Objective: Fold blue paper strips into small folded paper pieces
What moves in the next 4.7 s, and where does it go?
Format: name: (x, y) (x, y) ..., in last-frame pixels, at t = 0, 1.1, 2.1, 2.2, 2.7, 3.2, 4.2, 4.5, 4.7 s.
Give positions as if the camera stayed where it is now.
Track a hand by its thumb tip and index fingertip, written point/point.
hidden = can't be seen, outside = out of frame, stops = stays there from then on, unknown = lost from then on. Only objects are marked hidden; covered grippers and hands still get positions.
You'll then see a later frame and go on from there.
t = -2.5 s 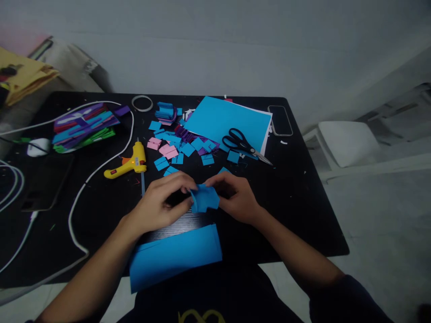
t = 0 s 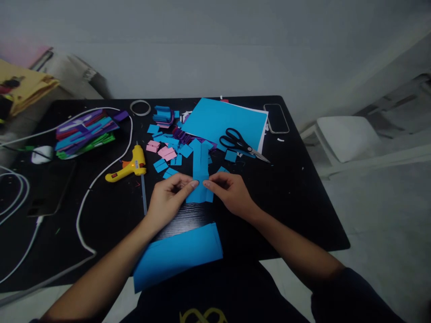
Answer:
creased blue paper strip: (201, 178) (198, 178) (206, 179) (206, 180) (212, 172) (203, 178) (200, 181) stops
left hand: (197, 182)/(194, 187) (195, 180)/(189, 186) (202, 185)/(197, 191) (201, 185)/(197, 193) (188, 176)/(188, 184) (198, 183)/(196, 184) (197, 181)/(197, 177) stops
right hand: (202, 183)/(205, 186) (205, 181)/(206, 184) (200, 187)/(207, 191) (200, 187)/(209, 192) (209, 174)/(211, 179) (201, 184)/(206, 188) (203, 183)/(207, 182) stops

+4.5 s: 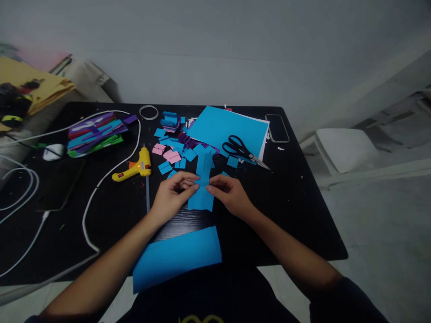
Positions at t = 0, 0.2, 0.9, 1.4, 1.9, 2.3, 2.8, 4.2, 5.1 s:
creased blue paper strip: (203, 182) (203, 184) (203, 186) (203, 188) (204, 192) (204, 192) (203, 189) (200, 184) (202, 181)
right hand: (204, 188)/(207, 186) (204, 189)/(207, 187) (205, 186)/(209, 179) (206, 185)/(208, 186) (206, 187)/(212, 178) (206, 188)/(206, 180) (204, 190)/(207, 174) (210, 183)/(209, 175) (210, 190)/(210, 188)

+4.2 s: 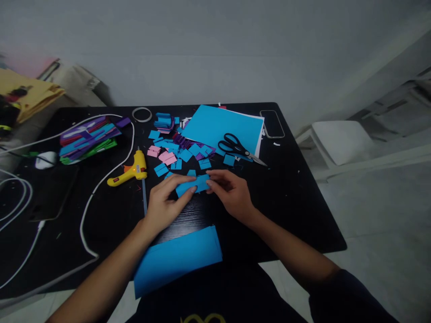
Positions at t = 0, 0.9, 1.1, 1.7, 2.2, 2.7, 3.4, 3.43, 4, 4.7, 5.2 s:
creased blue paper strip: (197, 185) (199, 182) (198, 183) (202, 184) (202, 187) (200, 185) (204, 175) (204, 175) (202, 175) (202, 180) (200, 183)
left hand: (194, 189)/(195, 181) (195, 189)/(188, 185) (193, 189)/(187, 188) (197, 192)/(192, 185) (195, 186)/(198, 185) (192, 182)/(191, 181) (198, 184)/(189, 185) (198, 184)/(191, 186) (197, 183)/(191, 191) (193, 179)/(190, 188) (195, 183)/(193, 175)
right hand: (206, 183)/(205, 175) (206, 190)/(206, 188) (208, 179)/(214, 178) (206, 182)/(211, 178) (207, 182)/(208, 180) (207, 185)/(207, 188) (201, 188)/(202, 181) (202, 187)/(202, 180) (206, 183)/(216, 169) (209, 182)/(211, 171) (197, 198)/(207, 164)

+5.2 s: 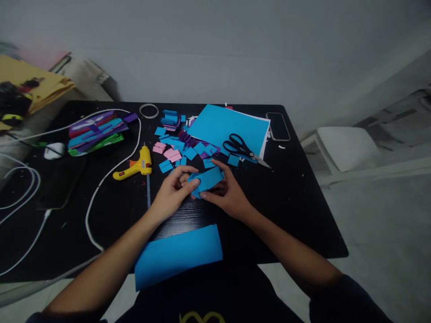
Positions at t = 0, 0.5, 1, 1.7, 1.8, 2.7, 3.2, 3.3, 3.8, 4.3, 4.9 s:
creased blue paper strip: (205, 181) (207, 182) (206, 178) (196, 182) (198, 183) (210, 182) (212, 179) (211, 179) (209, 183) (206, 187) (207, 188)
left hand: (200, 181)/(197, 173) (202, 182)/(197, 177) (202, 184)/(196, 175) (201, 185)/(195, 173) (202, 185)/(195, 172) (198, 195)/(206, 182) (198, 191)/(202, 180) (198, 190)/(201, 180) (200, 189)/(204, 183) (200, 187)/(203, 184) (201, 194)/(200, 174)
right hand: (201, 196)/(211, 162) (206, 196)/(214, 167) (213, 180)/(221, 159) (206, 198)/(201, 184) (208, 195)/(205, 180) (212, 183)/(216, 172) (213, 182)/(224, 166) (212, 183)/(224, 167) (210, 186)/(213, 177) (207, 188)/(206, 182) (209, 185)/(208, 182)

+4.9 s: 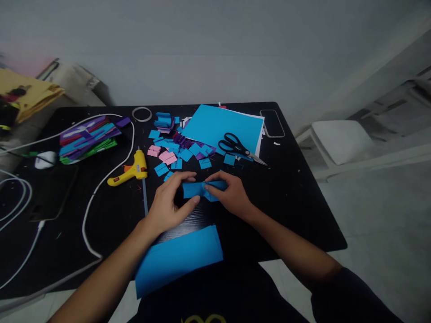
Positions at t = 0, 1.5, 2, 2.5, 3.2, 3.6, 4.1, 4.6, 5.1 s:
left hand: (198, 195)/(196, 176) (196, 186)/(197, 182) stops
right hand: (205, 185)/(205, 183) (200, 189)/(200, 185) (200, 190)/(199, 187) (201, 190)/(200, 185) (199, 194)/(200, 185) (198, 195)/(200, 185) (201, 190)/(200, 184) stops

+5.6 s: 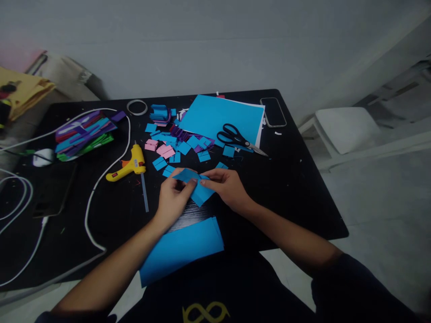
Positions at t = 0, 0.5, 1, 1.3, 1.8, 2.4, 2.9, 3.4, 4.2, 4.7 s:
creased blue paper strip: (198, 186) (198, 187) (199, 189) (199, 188) (204, 185) (205, 190) (206, 188) (208, 184) (204, 182) (203, 181)
left hand: (197, 177)/(196, 175) (196, 180)/(195, 176) (197, 180)/(196, 175) (197, 179)/(194, 173) (199, 180)/(197, 186) (203, 184)/(199, 191) (205, 187)/(201, 190) (201, 183)/(197, 176) (191, 179)/(194, 171) (194, 181)/(195, 173)
right hand: (198, 183)/(199, 177) (196, 187)/(199, 177) (197, 184)/(198, 178) (196, 184)/(199, 178) (200, 182)/(203, 175) (202, 179)/(201, 175) (204, 180)/(203, 174) (204, 177)/(203, 173) stops

